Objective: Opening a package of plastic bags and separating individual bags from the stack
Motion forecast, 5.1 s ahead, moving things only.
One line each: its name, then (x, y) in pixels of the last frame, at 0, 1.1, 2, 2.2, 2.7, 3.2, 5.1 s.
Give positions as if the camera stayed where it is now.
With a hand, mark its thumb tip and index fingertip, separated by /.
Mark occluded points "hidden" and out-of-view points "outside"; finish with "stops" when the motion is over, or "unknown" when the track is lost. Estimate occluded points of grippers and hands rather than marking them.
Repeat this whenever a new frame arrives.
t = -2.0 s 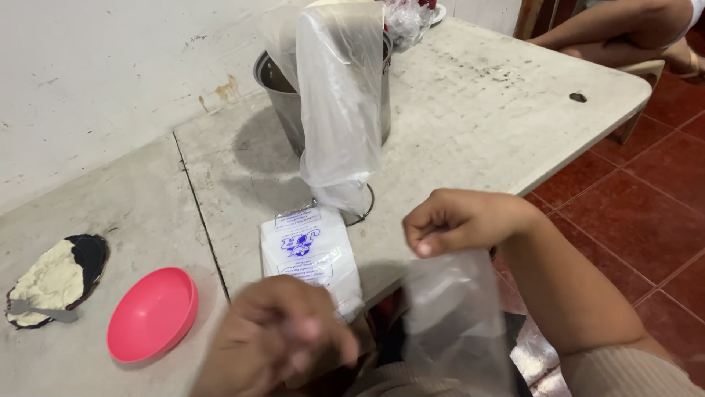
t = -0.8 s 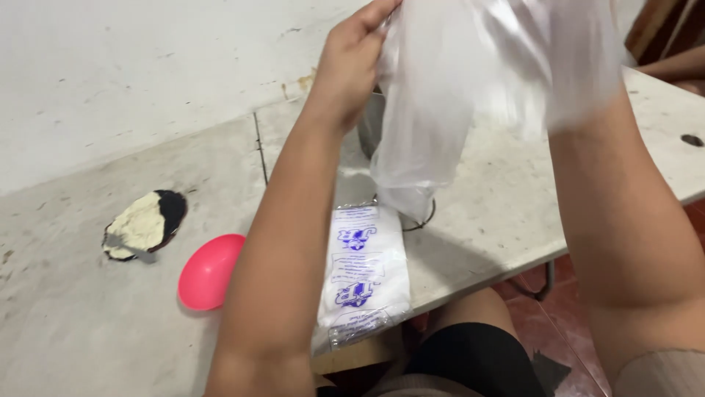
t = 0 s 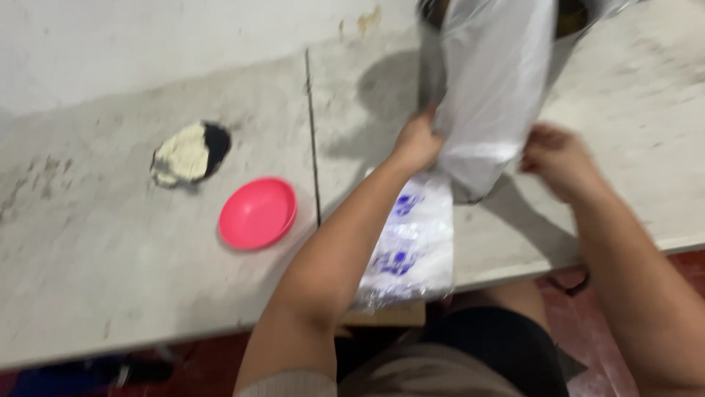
clear plastic bag: (493, 94) (432, 164) stops
clear plastic bag: hidden hidden (411, 288) (415, 287) (398, 282) (424, 272) (417, 299)
left hand: (447, 131)/(438, 101) (381, 278)/(385, 252) (383, 277)/(384, 270) (376, 270)/(381, 266) (336, 257)/(349, 245) (300, 246)/(287, 272) (365, 395)/(348, 371)
right hand: (521, 151)/(518, 140) (421, 267)/(407, 253) (415, 270)/(419, 271) (435, 255)/(437, 264) (466, 298)/(465, 296) (505, 221)/(502, 217) (499, 218)/(532, 245)

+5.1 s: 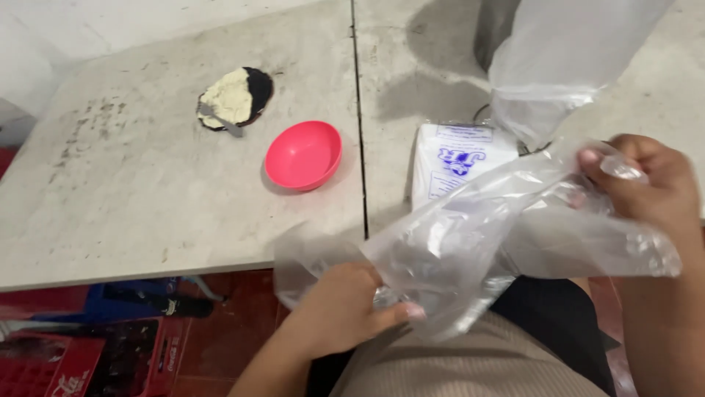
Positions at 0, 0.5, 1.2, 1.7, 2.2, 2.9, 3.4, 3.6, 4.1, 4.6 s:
clear plastic bag: (479, 237) (525, 257) (549, 269) (499, 296) (539, 262) (512, 311) (542, 286) (530, 293) (534, 295) (556, 291)
left hand: (423, 320)/(402, 302) (481, 362)/(456, 288) (470, 269)/(470, 278) (473, 285)/(466, 286) (413, 275)/(394, 278) (510, 256)/(502, 260) (514, 245)/(511, 247) (528, 250)/(515, 257) (537, 281)/(512, 269) (529, 243)/(486, 256)
right hand: (579, 159)/(618, 186) (660, 193)/(662, 159) (632, 169)/(596, 182) (528, 254)/(503, 244) (593, 214)/(578, 204) (525, 267)/(525, 236) (595, 251)/(589, 223) (573, 257)/(573, 254) (585, 276)/(564, 267) (573, 278)/(619, 287)

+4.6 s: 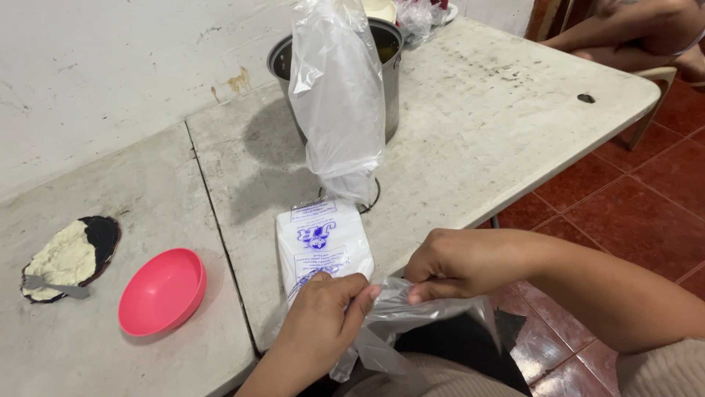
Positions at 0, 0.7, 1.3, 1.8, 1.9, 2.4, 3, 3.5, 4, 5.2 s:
clear plastic bag: (408, 320) (404, 300) (399, 297) (394, 316) (384, 316) (365, 306) (375, 299) (410, 213) (361, 27) (346, 94)
left hand: (376, 289)/(352, 315) (363, 266)/(343, 298) (355, 265)/(345, 287) (385, 284)/(384, 287) (365, 272)/(365, 275) (324, 257)/(335, 273) (342, 254)/(339, 226) (315, 223)/(334, 225) (283, 76)/(294, 39) (305, 182)/(309, 151)
right hand: (409, 305)/(442, 296) (424, 273)/(447, 276) (414, 260)/(446, 261) (391, 269)/(396, 273) (394, 248)/(396, 264) (377, 243)/(370, 242) (349, 195)/(356, 194) (461, 134)/(443, 144) outside (385, 177)/(385, 157)

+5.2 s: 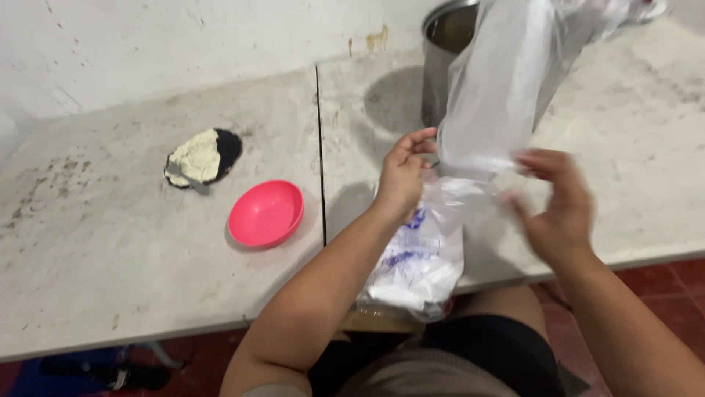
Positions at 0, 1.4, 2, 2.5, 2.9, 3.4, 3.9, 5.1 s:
clear plastic bag: (457, 204) (449, 252) (452, 269) (434, 282) (415, 277) (427, 284) (431, 337) (472, 332)
left hand: (418, 162)/(433, 132) (333, 169)/(340, 174) (381, 206)/(367, 182) (440, 227)/(434, 240) (421, 224)/(416, 221) (438, 235)/(432, 211) (458, 257)/(470, 265) (510, 298)/(509, 278)
right hand: (514, 187)/(522, 165) (533, 253)/(518, 245) (499, 229)/(502, 242) (490, 250)/(484, 251) (518, 259)/(496, 215) (473, 260)/(468, 273) (476, 265)/(515, 280) (497, 274)/(498, 282)

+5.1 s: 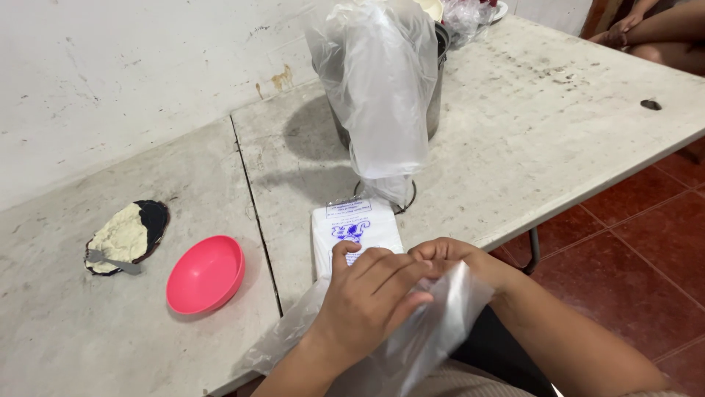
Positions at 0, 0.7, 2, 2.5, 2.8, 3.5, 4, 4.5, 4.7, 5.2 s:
blue-printed package of plastic bags: (355, 237) (355, 237) (355, 237) (355, 237) (355, 237) (345, 262) (350, 260) (352, 262) (352, 263) (359, 252)
clear plastic bag: (408, 331) (384, 317) (471, 197) (410, 40) (393, 108) (381, 141) stops
left hand: (429, 289)/(424, 271) (398, 284)/(407, 292) (368, 191)/(396, 174) (338, 53)/(344, 36) (357, 163)/(366, 149) (339, 318)/(349, 296) (341, 307)/(342, 305) (363, 293)/(361, 289) (355, 290)/(356, 285) (353, 290)/(354, 278)
right hand: (424, 270)/(428, 276) (449, 221)/(442, 231) (556, 121)/(527, 115) (413, 26)/(417, 27) (420, 124)/(412, 128) (398, 319)/(383, 313) (380, 298)/(370, 288) (378, 288)/(374, 285) (382, 289)/(379, 282) (399, 258)/(401, 270)

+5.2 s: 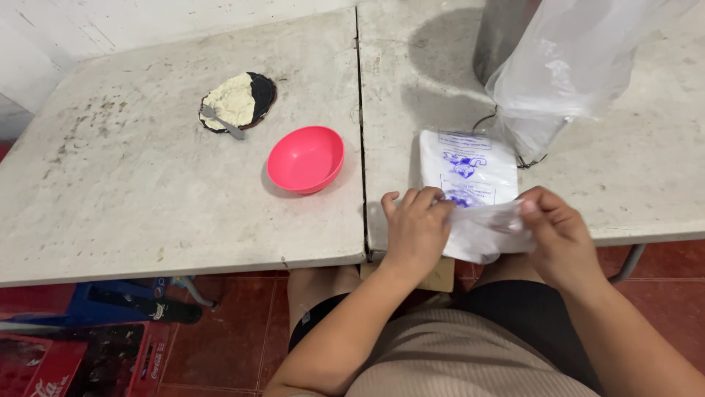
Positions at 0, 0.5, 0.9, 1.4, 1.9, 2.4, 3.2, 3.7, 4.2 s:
clear plastic bag: (487, 229) (480, 232) (481, 244) (481, 223) (505, 208) (523, 287) (539, 280) (518, 300) (522, 301)
left hand: (446, 222)/(452, 210) (407, 204)/(426, 194) (391, 194)/(399, 200) (381, 205)/(389, 210) (408, 204)/(406, 197) (514, 193)/(468, 226) (383, 225)/(355, 232) (505, 261)/(500, 229) (503, 250)/(493, 236)
right hand: (523, 205)/(519, 218) (549, 235)/(545, 240) (576, 205)/(567, 202) (581, 204)/(578, 210) (632, 178)/(645, 161) (529, 217)/(524, 222) (561, 204)/(567, 205) (540, 238)/(522, 226) (533, 232)/(545, 216)

